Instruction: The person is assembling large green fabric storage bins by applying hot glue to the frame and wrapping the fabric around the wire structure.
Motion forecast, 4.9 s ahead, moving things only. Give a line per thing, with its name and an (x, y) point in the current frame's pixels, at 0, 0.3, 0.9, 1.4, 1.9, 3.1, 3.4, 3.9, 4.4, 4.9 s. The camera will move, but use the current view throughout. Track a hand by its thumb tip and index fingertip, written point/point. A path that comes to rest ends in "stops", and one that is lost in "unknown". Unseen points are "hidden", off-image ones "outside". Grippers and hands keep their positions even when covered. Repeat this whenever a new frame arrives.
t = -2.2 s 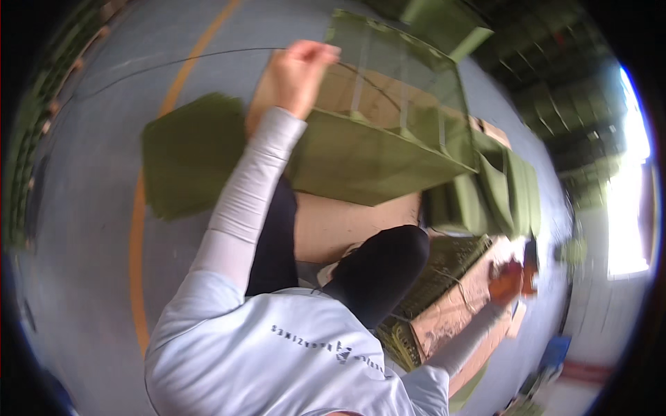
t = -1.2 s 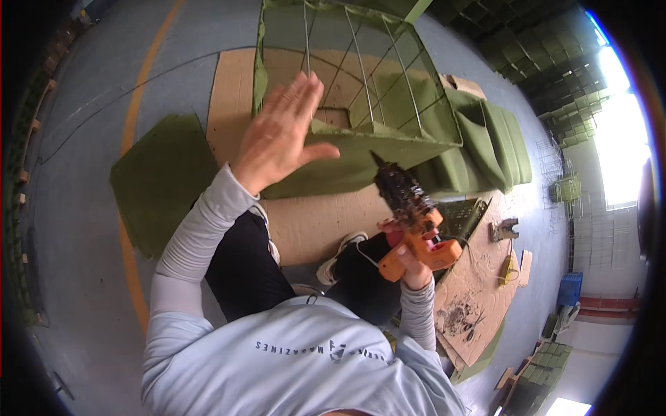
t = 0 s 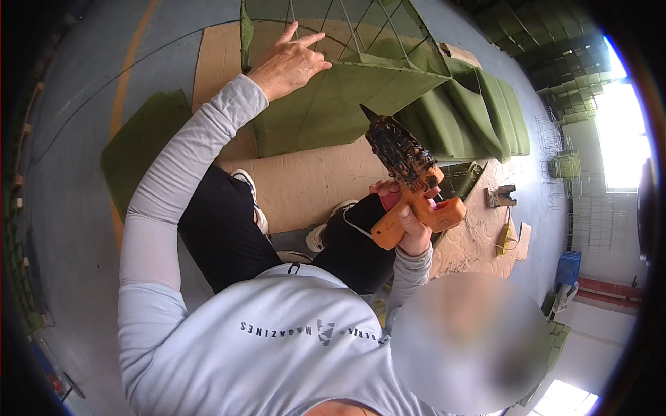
orange hot glue gun: (412, 185) (422, 196) (411, 199) (393, 213) (333, 205) (380, 182) (379, 143) (290, 54) (277, 58) (334, 62)
green fabric wire-frame bin: (333, 64) (321, 81) (325, 85) (323, 84) (321, 82) (321, 71) stops
black glue stick: hidden hidden hidden hidden hidden hidden hidden hidden (391, 155) (430, 141)
left hand: (321, 68)/(308, 69) (318, 122)/(302, 120) (337, 67)/(322, 57) (344, 64)/(326, 80) (267, 43)/(264, 28) (214, 159)/(230, 149) (362, 224)/(359, 171) (330, 140)/(283, 84) (324, 149)/(279, 107) (333, 144)/(323, 124)
right hand: (400, 211)/(392, 180) (410, 228)/(401, 193) (403, 223)/(390, 195) (388, 240)/(376, 208) (317, 241)/(312, 220) (364, 216)/(369, 161) (364, 195)/(381, 157) (399, 162)/(394, 165) (383, 165)/(382, 173) (426, 157)/(418, 162)

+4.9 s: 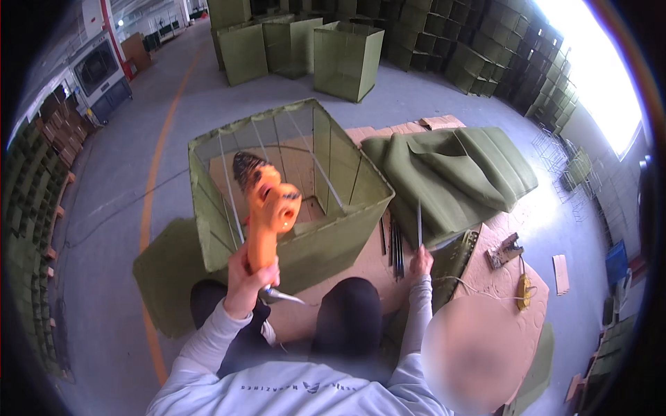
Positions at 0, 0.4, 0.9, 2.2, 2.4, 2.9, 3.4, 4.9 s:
orange hot glue gun: (265, 203) (265, 204) (270, 208) (313, 297) (292, 307) (302, 305) (276, 310) (296, 307)
black glue stick: (419, 229) (370, 252) (359, 260) (402, 341) (380, 357) (383, 359) (342, 370) (368, 373)
left hand: (274, 267)/(270, 252) (275, 268)/(270, 249) (273, 273)/(257, 253) (214, 207)/(230, 205) (157, 193)/(171, 185) (198, 192)/(197, 183) (232, 197)/(229, 182) (230, 194)/(228, 183)
right hand: (419, 247)/(413, 253) (403, 303)/(405, 292) (401, 306)/(389, 310) (317, 328)/(306, 299) (296, 340)/(284, 305) (299, 333)/(292, 306) (269, 340)/(271, 313) (287, 332)/(289, 314)

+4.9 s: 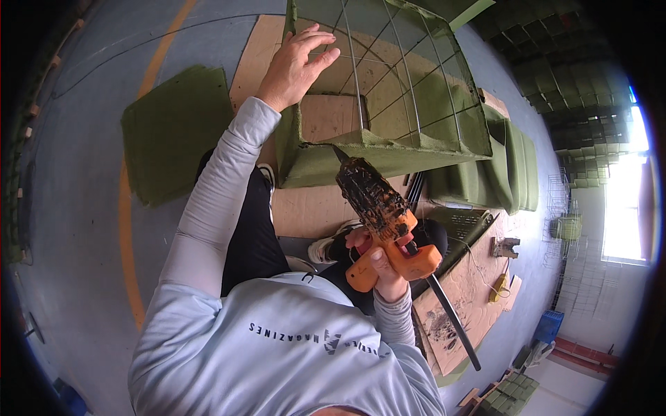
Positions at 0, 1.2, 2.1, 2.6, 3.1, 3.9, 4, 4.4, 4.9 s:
orange hot glue gun: (385, 224) (389, 226) (406, 226) (402, 225) (418, 225) (429, 226) (431, 226) (435, 225) (442, 224)
green fabric wire-frame bin: (380, 94) (387, 99) (386, 101) (387, 101) (388, 100) stops
black glue stick: (453, 318) (452, 320) (456, 322) (455, 322) (459, 322) (462, 323) stops
right hand: (368, 250)/(366, 227) (373, 248)/(368, 231) (395, 245)/(385, 230) (388, 246)/(382, 229) (403, 242)/(395, 228) (416, 238)/(412, 226) (418, 238)/(413, 226) (422, 235)/(415, 225) (431, 233)/(425, 222)

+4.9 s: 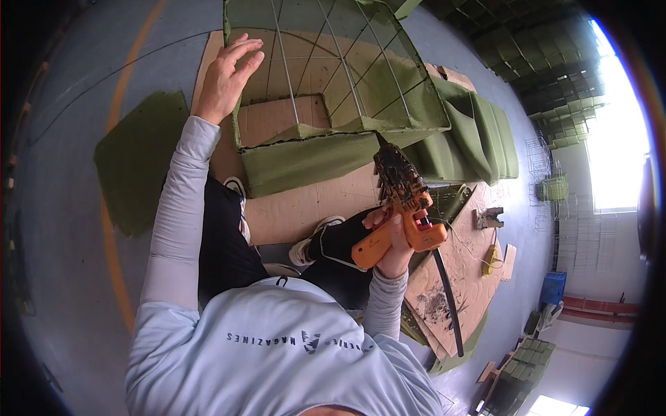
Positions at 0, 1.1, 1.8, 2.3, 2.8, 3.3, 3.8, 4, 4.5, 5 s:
orange hot glue gun: (405, 205) (420, 201) (429, 198) (435, 196) (439, 195) (444, 193) (448, 192) (449, 192) (454, 191) (458, 188)
black glue stick: (450, 300) (457, 295) (462, 292) (464, 289) (465, 288) (468, 286) (470, 283) (471, 282) (474, 280) (478, 274)
right hand: (394, 215)/(388, 206) (410, 208)/(407, 200) (419, 203)/(416, 196) (424, 202)/(422, 192) (428, 199)/(424, 192) (433, 196)/(429, 190) (437, 194)/(434, 189) (438, 193)/(435, 189) (444, 190)/(440, 187) (448, 186)/(446, 180)

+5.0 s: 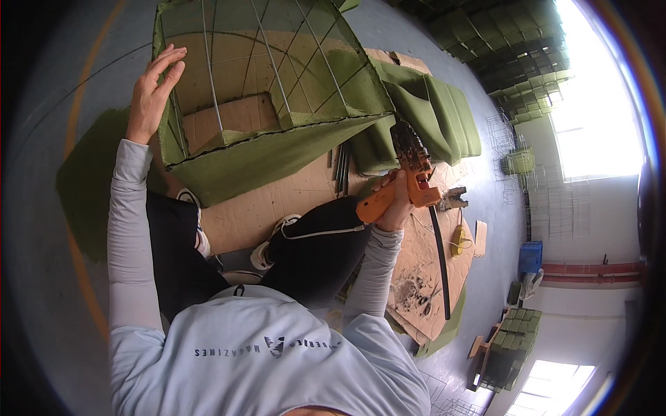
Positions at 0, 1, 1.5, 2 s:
orange hot glue gun: (410, 174) (404, 178) (397, 181) (388, 184)
black glue stick: (442, 261) (440, 267) (436, 270) (431, 272)
right hand: (399, 173)/(397, 167) (392, 179)/(389, 177) (383, 184)/(380, 179) (375, 189)/(374, 181)

